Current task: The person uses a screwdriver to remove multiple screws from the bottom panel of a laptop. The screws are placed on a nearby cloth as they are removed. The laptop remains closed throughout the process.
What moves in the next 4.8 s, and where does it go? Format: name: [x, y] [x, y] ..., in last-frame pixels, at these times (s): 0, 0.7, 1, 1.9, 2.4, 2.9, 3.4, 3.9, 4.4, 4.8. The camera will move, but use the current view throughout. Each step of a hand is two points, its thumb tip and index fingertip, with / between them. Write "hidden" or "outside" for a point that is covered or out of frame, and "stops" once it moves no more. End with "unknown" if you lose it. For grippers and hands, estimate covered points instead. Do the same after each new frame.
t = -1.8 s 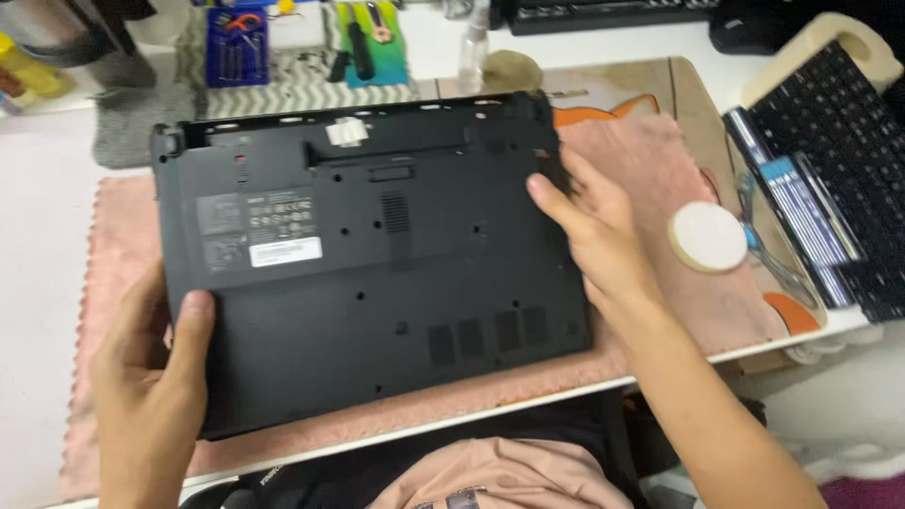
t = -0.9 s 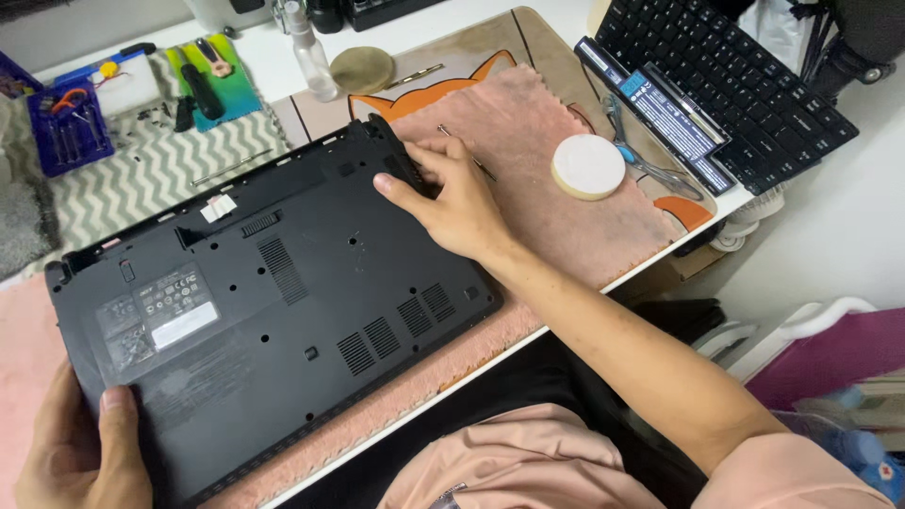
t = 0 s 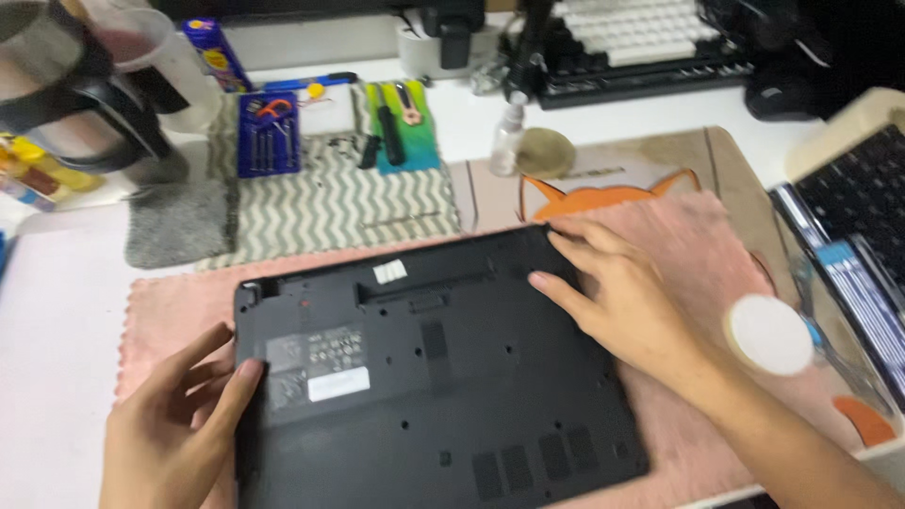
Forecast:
black laptop: [431, 382] [419, 341] [419, 349] [424, 356] stops
silver precision screwdriver: hidden hidden hidden [631, 282] [601, 183] [362, 158] [324, 162] [331, 178] [409, 163] [509, 218]
left hand: [254, 369]/[229, 330] [258, 316]/[251, 297] [255, 311]/[257, 288] [431, 238]/[441, 244] [439, 247]/[436, 251] [429, 242]/[422, 242] [442, 248]/[433, 248] [429, 241]/[423, 248] [378, 184]/[368, 161] [451, 225]/[457, 217]
right hand: [539, 278]/[545, 238] [551, 320]/[548, 270] [561, 314]/[556, 330] [634, 276]/[622, 257] [591, 198]/[591, 196] [351, 167]/[343, 156] [324, 167]/[323, 167] [340, 168]/[340, 159] [401, 173]/[404, 180] [472, 234]/[474, 244]

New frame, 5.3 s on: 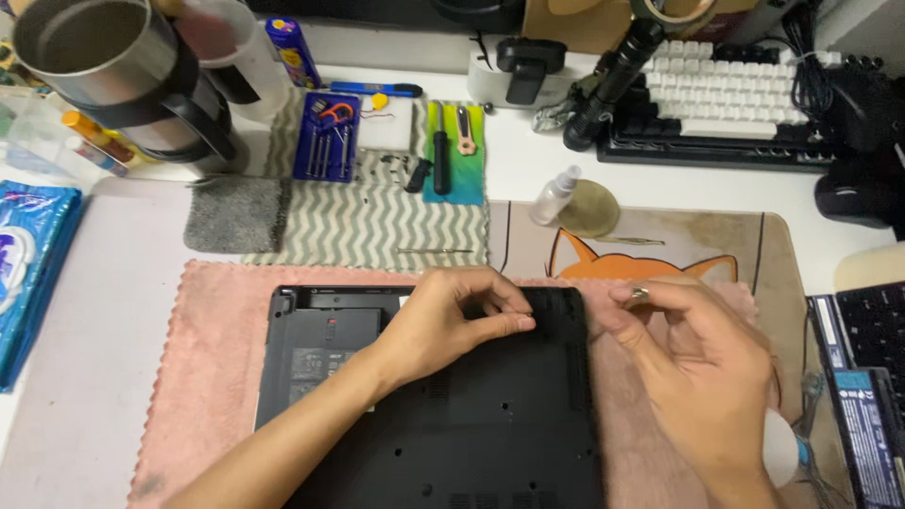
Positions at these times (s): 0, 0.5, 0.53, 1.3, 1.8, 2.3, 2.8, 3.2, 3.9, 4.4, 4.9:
silver precision screwdriver: [633, 294] [606, 324] [606, 325] [603, 304] [592, 286] [572, 280] [552, 283] [560, 283] hidden hidden [592, 300]
tiny black screw: [533, 317] [554, 326] [554, 326] [557, 307] hidden hidden hidden hidden hidden hidden hidden
left hand: [532, 324]/[528, 318] [552, 335]/[551, 329] [553, 335]/[551, 329] [556, 322]/[561, 306] [510, 286]/[520, 278] [504, 283]/[516, 282] [503, 283]/[515, 281] [502, 283]/[511, 283] [504, 286]/[509, 282] [474, 266]/[473, 273] [360, 176]/[363, 177]
right hand: [606, 309]/[623, 298] [606, 328]/[612, 315] [604, 329]/[610, 315] [602, 306]/[616, 293] [581, 289]/[595, 282] [559, 280]/[569, 276] [558, 290]/[571, 287] [547, 302]/[578, 280] [548, 288]/[564, 286] [534, 289]/[579, 288] [583, 311]/[592, 304]

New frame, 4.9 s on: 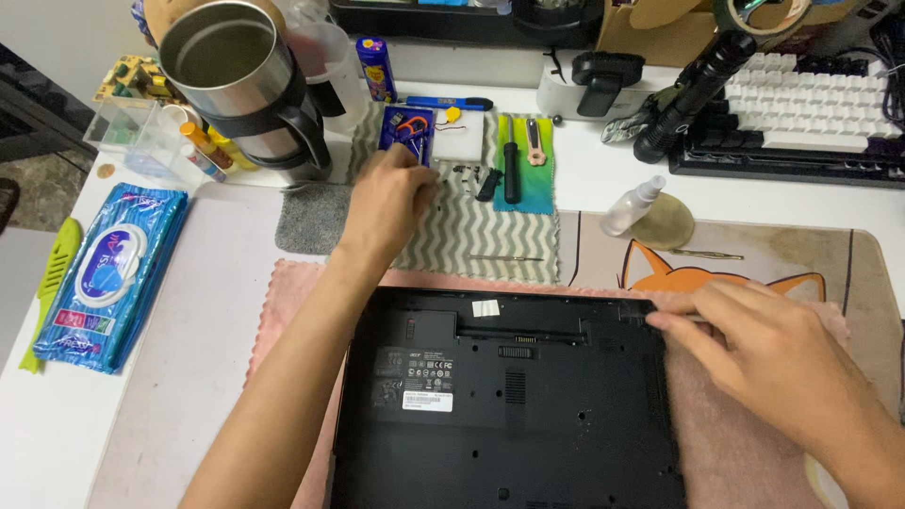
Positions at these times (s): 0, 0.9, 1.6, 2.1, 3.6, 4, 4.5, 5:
silver precision screwdriver: [673, 315] [726, 318] [681, 355] [644, 367] [608, 296] hidden hidden hidden
tiny black screw: hidden [446, 180] [561, 332] [577, 352] hidden hidden hidden hidden
left hand: [431, 187]/[433, 188] [440, 185]/[441, 183] [556, 336]/[549, 327] [571, 359]/[571, 346] [516, 298]/[519, 296] [515, 299]/[516, 294] [512, 296]/[514, 290] [479, 264]/[473, 261]
right hand: [663, 327]/[673, 320] [720, 321]/[721, 316] [672, 362]/[660, 344] [627, 366]/[634, 361] [602, 297]/[602, 289] [585, 289]/[606, 297] [583, 293]/[605, 287] [579, 295]/[595, 296]

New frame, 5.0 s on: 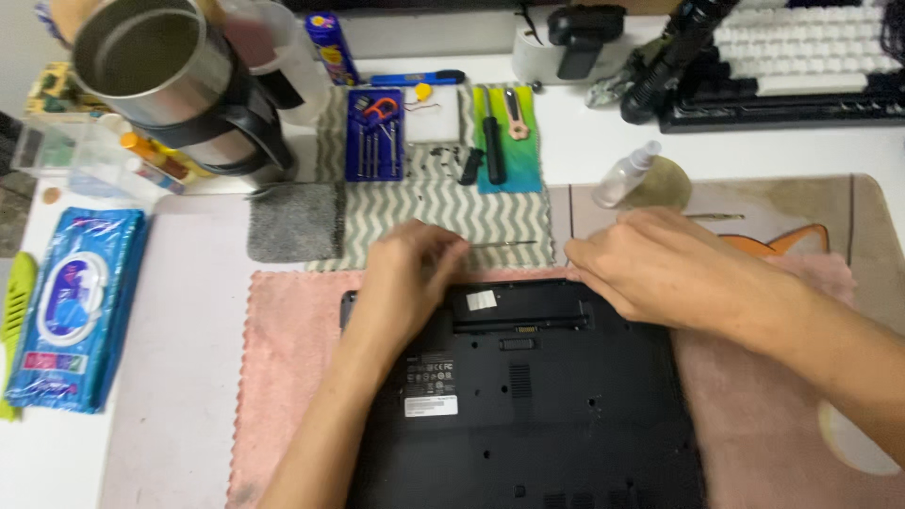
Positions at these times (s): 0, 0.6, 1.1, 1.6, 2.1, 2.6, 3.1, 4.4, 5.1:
silver precision screwdriver: hidden [617, 307] [660, 327] [646, 327] [634, 314] [636, 334] [629, 345] [598, 365] [566, 295]
tiny black screw: hidden hidden hidden [407, 227] [410, 241] [540, 327] [541, 339] [544, 351] [514, 303]
left hand: [467, 251]/[460, 248] [385, 178]/[405, 180] [403, 177]/[408, 179] [402, 231]/[404, 237] [405, 241]/[401, 243] [529, 336]/[528, 325] [539, 350]/[531, 342] [538, 359]/[543, 349] [486, 318]/[476, 276]
right hand: [576, 274]/[593, 272] [637, 318]/[657, 316] [668, 337]/[675, 337] [649, 338]/[653, 336] [636, 335]/[624, 321] [644, 342]/[656, 339] [631, 351]/[643, 348] [582, 359]/[587, 349] [561, 291]/[569, 287]

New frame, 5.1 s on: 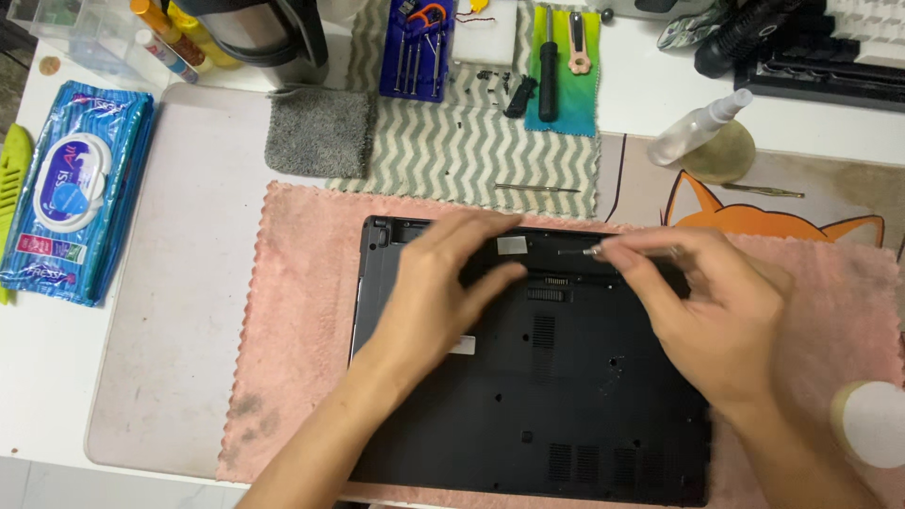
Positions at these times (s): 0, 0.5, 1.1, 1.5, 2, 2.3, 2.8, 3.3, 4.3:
silver precision screwdriver: [619, 252] [588, 224] [548, 230] hidden hidden hidden [550, 224] [529, 235] [489, 229]
tiny black screw: [559, 253] [540, 237] hidden hidden hidden hidden hidden hidden hidden
left hand: [524, 266]/[520, 219] [466, 236]/[468, 222] [464, 235]/[465, 233] [448, 214]/[448, 203] [432, 176]/[440, 175] [437, 182]/[438, 178] [463, 218]/[463, 219] [473, 235]/[469, 239] [390, 205]/[403, 188]
right hand: [614, 247]/[625, 244] [576, 221]/[585, 217] [560, 227]/[611, 225] [562, 235]/[593, 223] [551, 228]/[596, 235] [546, 234]/[571, 229] [551, 249]/[541, 225] [536, 252]/[527, 238] [502, 229]/[512, 229]

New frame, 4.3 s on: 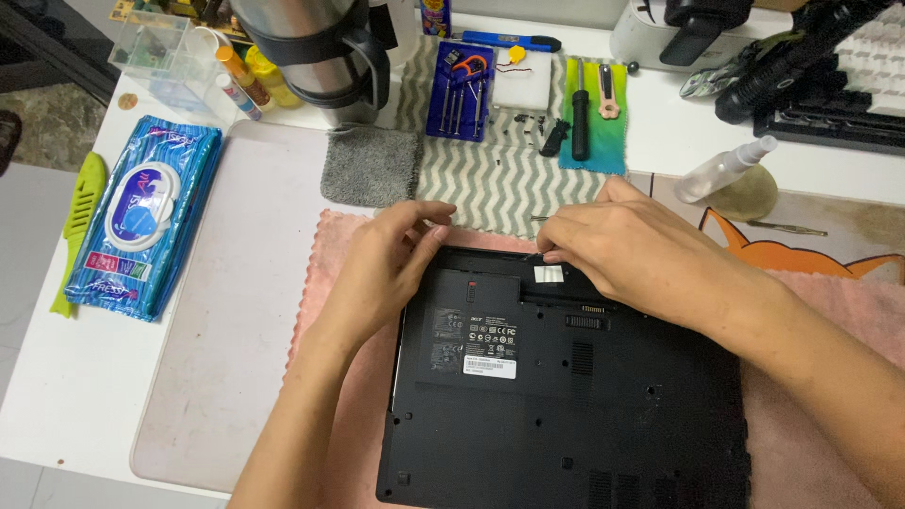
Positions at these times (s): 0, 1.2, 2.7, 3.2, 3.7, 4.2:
silver precision screwdriver: [534, 256] hidden [562, 258] [558, 253] hidden hidden
left hand: [444, 231]/[455, 216] [435, 230]/[449, 235] [518, 282]/[520, 273] [516, 292]/[505, 245] [452, 234]/[459, 232] [452, 234]/[466, 229]
right hand: [547, 256]/[556, 256] [547, 255]/[551, 262] [565, 272]/[558, 261] [555, 266]/[561, 257] [538, 262]/[548, 255] [570, 238]/[565, 269]

